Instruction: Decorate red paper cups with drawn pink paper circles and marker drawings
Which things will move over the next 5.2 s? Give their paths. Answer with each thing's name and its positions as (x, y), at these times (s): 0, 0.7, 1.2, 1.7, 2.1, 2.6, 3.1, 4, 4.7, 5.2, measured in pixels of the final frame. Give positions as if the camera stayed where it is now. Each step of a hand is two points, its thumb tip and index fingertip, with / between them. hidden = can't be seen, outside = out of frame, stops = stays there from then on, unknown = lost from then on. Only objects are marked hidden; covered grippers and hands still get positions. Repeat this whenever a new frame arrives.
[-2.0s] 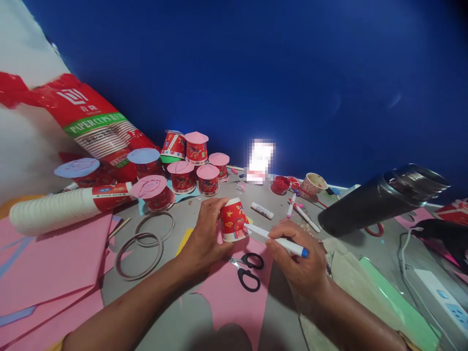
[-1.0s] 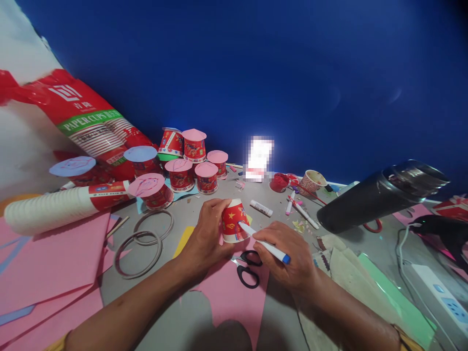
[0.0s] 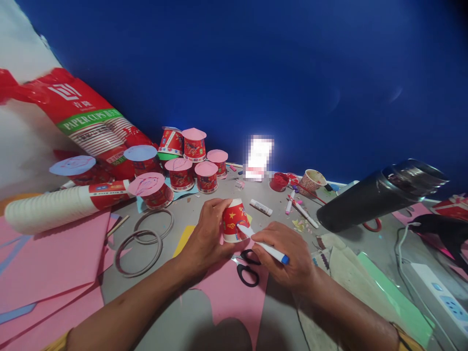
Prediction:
red paper cup: (234, 221) (236, 221) (236, 220) (237, 220) (238, 220) (238, 221) (237, 218) (229, 207) (229, 209) (231, 212)
white marker with blue end: (263, 244) (268, 244) (269, 241) (272, 240) (272, 240) (276, 240) (280, 229) (258, 221) stops
left hand: (246, 240)/(235, 201) (246, 241)/(235, 201) (246, 241)/(234, 200) (247, 242)/(234, 201) (248, 243)/(235, 201) (247, 242)/(235, 201) (238, 235)/(232, 199) (236, 223)/(221, 189) (230, 223)/(223, 188) (238, 226)/(225, 191)
right hand: (257, 246)/(250, 246) (261, 243)/(254, 245) (262, 241)/(256, 243) (265, 239)/(260, 242) (266, 238)/(261, 242) (269, 235)/(264, 242) (272, 227)/(267, 231) (263, 221)/(262, 223) (301, 207)/(303, 210) (294, 206)/(295, 206)

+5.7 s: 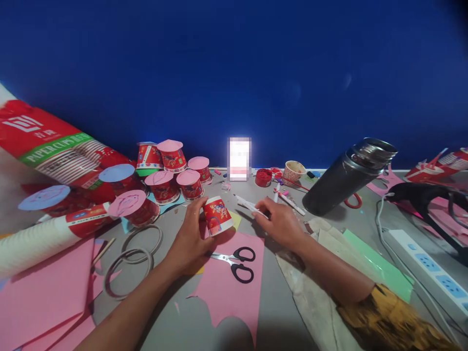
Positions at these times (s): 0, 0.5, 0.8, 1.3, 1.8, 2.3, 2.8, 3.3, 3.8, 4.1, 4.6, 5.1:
red paper cup: (217, 215) (219, 220) (219, 221) (220, 223) stops
white marker with blue end: (253, 209) (252, 196) (245, 214) stops
left hand: (218, 231)/(209, 198) (211, 233)/(214, 201) (217, 233)/(217, 202) (220, 234)/(219, 204) stops
right hand: (256, 213)/(257, 213) (255, 193)/(252, 195) (243, 215)/(240, 215) (241, 214)/(237, 215) (239, 214)/(236, 215) (241, 214)/(237, 218) (241, 216)/(237, 221) (241, 214)/(237, 218) (241, 215)/(237, 220) (241, 214)/(237, 221) (242, 215)/(236, 219) (240, 214)/(235, 217)

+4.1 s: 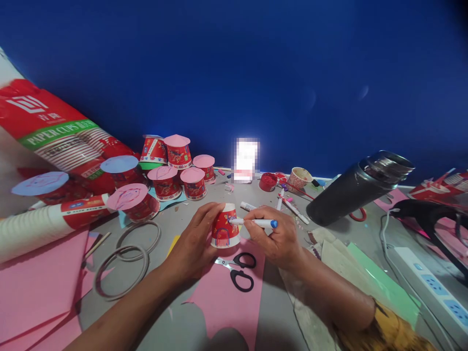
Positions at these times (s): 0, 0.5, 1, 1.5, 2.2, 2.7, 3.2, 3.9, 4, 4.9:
white marker with blue end: (253, 222) (253, 221) (253, 220) (255, 217) (255, 215) (255, 215) (254, 212) (256, 214) stops
left hand: (221, 236)/(226, 207) (223, 236)/(226, 207) (224, 236)/(226, 207) (221, 235)/(223, 206) (223, 237)/(222, 206) (226, 240)/(221, 206) (226, 240)/(219, 206) (229, 240)/(220, 207) (228, 240)/(219, 207) (231, 242)/(220, 208)
right hand: (249, 218)/(244, 225) (249, 219)/(243, 223) (248, 218)/(242, 220) (249, 215)/(244, 219) (250, 214)/(245, 218) (249, 214)/(243, 216) (250, 211)/(245, 212) (250, 212)/(247, 217) stops

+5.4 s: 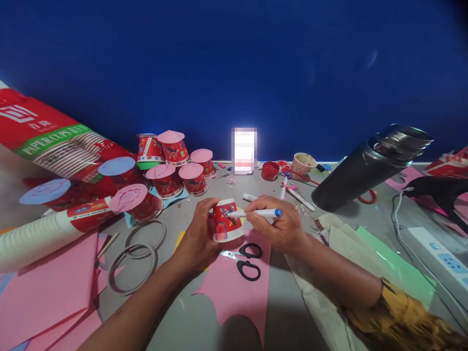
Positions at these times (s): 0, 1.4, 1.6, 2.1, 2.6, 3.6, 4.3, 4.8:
right hand: (250, 211)/(245, 217) (248, 214)/(244, 222) (246, 215)/(243, 223) (241, 219)/(238, 225) (252, 207)/(248, 213) (245, 214)/(243, 220) (253, 205)/(249, 210) (251, 206)/(247, 210)

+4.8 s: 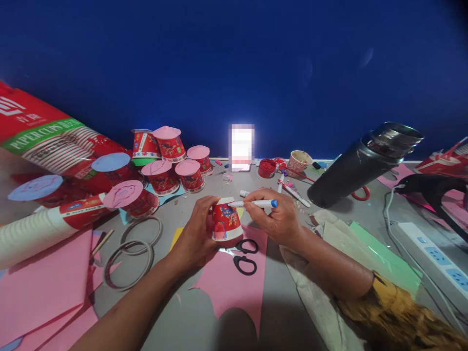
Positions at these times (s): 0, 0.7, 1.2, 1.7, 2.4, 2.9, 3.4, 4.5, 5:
red paper cup: (227, 219) (226, 220) (227, 219) (224, 216) (238, 199) (243, 231) (231, 220) (220, 215) (220, 216)
white marker with blue end: (254, 204) (253, 205) (254, 207) (262, 200) (272, 178) (255, 195) (271, 179) (245, 223) (245, 227)
left hand: (235, 233)/(222, 201) (233, 234)/(221, 201) (233, 233)/(221, 200) (232, 229)/(217, 198) (231, 231)/(220, 202) (233, 243)/(239, 205) (230, 237)/(223, 196) (230, 232)/(217, 195) (231, 231)/(217, 197)
right hand: (247, 202)/(244, 206) (247, 204)/(244, 209) (247, 205)/(245, 211) (253, 198)/(247, 196) (259, 185)/(262, 178) (251, 209)/(248, 197) (266, 178)/(258, 175) (236, 224)/(234, 227) (236, 227)/(235, 233)

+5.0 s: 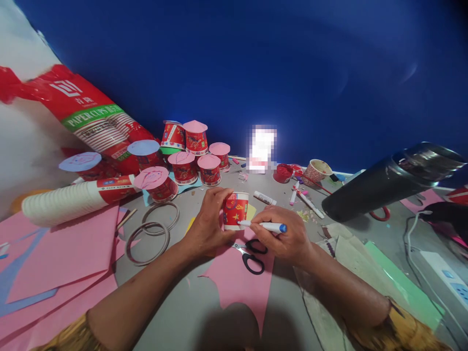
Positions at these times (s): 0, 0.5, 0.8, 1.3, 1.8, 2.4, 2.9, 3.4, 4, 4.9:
white marker with blue end: (263, 225) (265, 222) (264, 225) (265, 223) (263, 226) (266, 221) (272, 218) (275, 217) (276, 217) (276, 221)
right hand: (254, 223)/(252, 229) (255, 221)/(253, 226) (255, 221)/(254, 228) (256, 221)/(255, 228) (254, 223)/(254, 231) (257, 219)/(256, 226) (265, 213)/(263, 222) (267, 212)/(265, 223) (269, 211)/(265, 222) (269, 215)/(266, 228)

